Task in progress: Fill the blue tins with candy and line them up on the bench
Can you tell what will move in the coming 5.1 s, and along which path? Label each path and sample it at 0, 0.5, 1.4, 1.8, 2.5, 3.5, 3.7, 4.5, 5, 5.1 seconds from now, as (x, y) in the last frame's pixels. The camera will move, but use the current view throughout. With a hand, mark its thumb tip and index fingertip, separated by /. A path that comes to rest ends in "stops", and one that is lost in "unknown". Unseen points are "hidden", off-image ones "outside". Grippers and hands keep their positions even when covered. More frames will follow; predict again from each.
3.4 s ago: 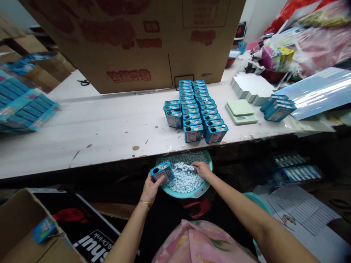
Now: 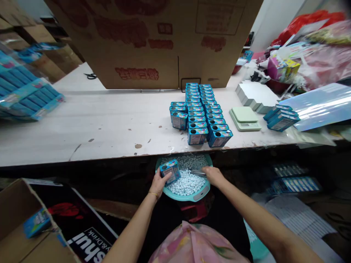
blue candy tin: (170, 171) (164, 172) (173, 172) (171, 173) (164, 173) (170, 173) (167, 165) (179, 125) stops
blue candy tin: (61, 240) (61, 240) (61, 240) (61, 240) (61, 240) (61, 240) (61, 240) (61, 240) (63, 233) (63, 233)
narrow metal scoop: (196, 172) (187, 168) (183, 169) (200, 171) (187, 165) (189, 169) (199, 171) (194, 186) (186, 188) (186, 188)
left hand: (171, 173)/(167, 166) (165, 174)/(161, 168) (175, 176)/(173, 167) (173, 175)/(169, 169) (165, 178)/(161, 170) (167, 178)/(170, 168) (162, 171)/(164, 162) (85, 169)/(71, 162) (80, 230)/(73, 215) (82, 232)/(75, 218)
right hand: (207, 172)/(201, 172) (198, 168)/(193, 167) (192, 165)/(189, 165) (213, 169)/(207, 169) (199, 166)/(194, 165) (206, 167)/(198, 166) (213, 172)/(206, 172) (202, 188)/(198, 188) (192, 191)/(192, 189) (192, 192)/(192, 189)

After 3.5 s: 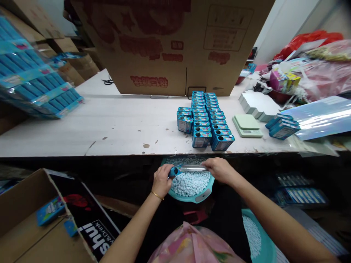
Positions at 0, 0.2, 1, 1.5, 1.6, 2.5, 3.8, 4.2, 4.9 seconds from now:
blue candy tin: (174, 172) (172, 164) (185, 128) stops
blue candy tin: (70, 228) (70, 228) (70, 228) (71, 222) (72, 223) (163, 185) (181, 172) (176, 171) (169, 170)
narrow metal scoop: (192, 168) (201, 172) (196, 187) (188, 189) (188, 189) (205, 176) (191, 169) (198, 166) (191, 170)
left hand: (171, 177)/(174, 167) (168, 169)/(169, 160) (101, 162)/(91, 154) (86, 223)/(81, 208) (88, 224)/(83, 211) (162, 180)/(164, 177) (181, 178)/(182, 167) (177, 175)/(175, 168) (171, 175)/(168, 168)
right hand: (209, 167)/(201, 166) (215, 173)/(209, 174) (204, 189)/(200, 189) (194, 192)/(194, 190) (194, 192)/(193, 190) (215, 177)/(211, 177) (202, 166)/(198, 167) (210, 164)/(207, 166) (201, 171)/(196, 170)

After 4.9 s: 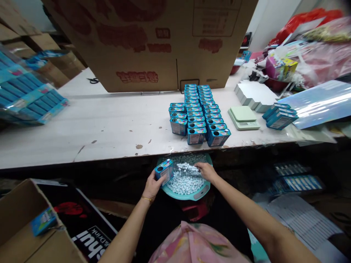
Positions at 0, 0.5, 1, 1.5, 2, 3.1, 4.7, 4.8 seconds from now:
blue candy tin: (164, 171) (174, 171) (174, 171) (173, 171) (164, 172) (169, 171) (173, 172) (173, 171)
narrow metal scoop: (188, 168) (187, 167) (185, 165) (192, 171) (187, 166) (201, 168) (183, 167) (185, 167)
left hand: (167, 175)/(164, 168) (175, 177)/(176, 165) (175, 176)/(175, 165) (175, 171)/(173, 167) (166, 175)/(163, 168) (172, 174)/(170, 168) (173, 177)/(174, 166) (173, 178)/(174, 166)
right hand: (198, 168)/(193, 167) (198, 164)/(192, 165) (192, 163)/(190, 162) (201, 171)/(196, 171) (197, 168)/(193, 167) (210, 166)/(206, 168) (194, 164)/(191, 164) (196, 164)/(194, 164)

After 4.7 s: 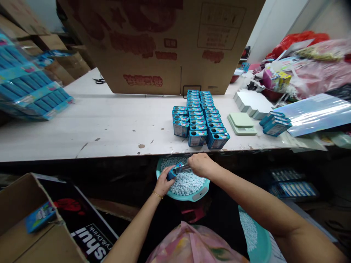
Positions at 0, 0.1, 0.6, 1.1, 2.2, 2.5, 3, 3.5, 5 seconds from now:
blue candy tin: (181, 128) (181, 128) (181, 128) (181, 128) (183, 121) (183, 120) (181, 105) (181, 100) (181, 100)
blue candy tin: (174, 172) (173, 171) (167, 160) (180, 134) (180, 129) (182, 128) (179, 112) (181, 108) (181, 108)
blue candy tin: (40, 217) (40, 217) (40, 217) hidden hidden hidden hidden hidden (11, 241)
narrow metal scoop: (184, 167) (186, 166) (200, 168) hidden (195, 162) (187, 104) (185, 91) (184, 81) hidden
short row of blue tins: (180, 113) (180, 113) (180, 113) (180, 113) (179, 108) (178, 108) (178, 96) (181, 94) (181, 94)
left hand: (174, 177)/(175, 167) (173, 177)/(175, 167) (167, 165)/(167, 155) (181, 141)/(179, 116) (182, 131)/(185, 111) (181, 131)/(184, 113) (179, 114)/(183, 100) (181, 106)/(176, 90) outside/(2, 228)
right hand: (195, 164)/(192, 164) (197, 163)/(194, 164) (212, 169)/(207, 171) unknown

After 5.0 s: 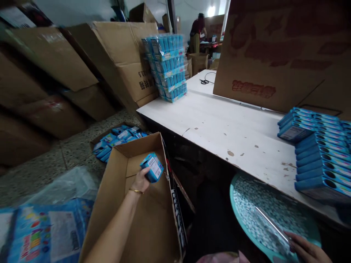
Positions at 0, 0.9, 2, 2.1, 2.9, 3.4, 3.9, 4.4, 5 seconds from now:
blue candy tin: (152, 167) (266, 210) (262, 203) (258, 197) (248, 193) (259, 201) (253, 197) (256, 198) (259, 200)
narrow metal scoop: hidden (271, 214) (301, 215) (304, 216) (280, 210) (294, 213) (312, 226) (269, 209) (295, 213)
left hand: (151, 165)/(152, 157) (270, 209)/(263, 201) (262, 210)/(264, 197) (260, 207)/(258, 195) (256, 204)/(248, 192) (260, 208)/(262, 196) (258, 205)/(253, 195) (263, 205)/(254, 195) (259, 208)/(262, 194)

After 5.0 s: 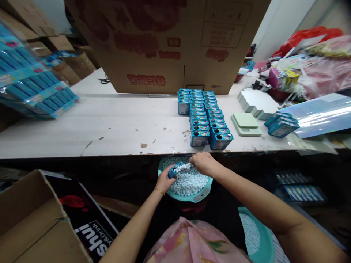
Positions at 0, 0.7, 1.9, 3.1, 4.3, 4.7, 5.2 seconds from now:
blue candy tin: (174, 171) (174, 172) (176, 172) (173, 172) (170, 132) (183, 110) (183, 110)
narrow metal scoop: (185, 167) (193, 172) (185, 166) (185, 167) (193, 179) (188, 176) (194, 173)
left hand: (175, 177)/(176, 166) (177, 174)/(174, 170) (176, 177)/(177, 166) (174, 177)/(175, 166) (173, 133)/(169, 128) (180, 113)/(172, 103) (113, 215)/(102, 199)
right hand: (195, 162)/(193, 165) (200, 172)/(197, 174) (192, 164)/(192, 167) (199, 165)/(193, 166) (204, 178)/(199, 182) (202, 179)/(194, 175) (211, 175)/(214, 165)

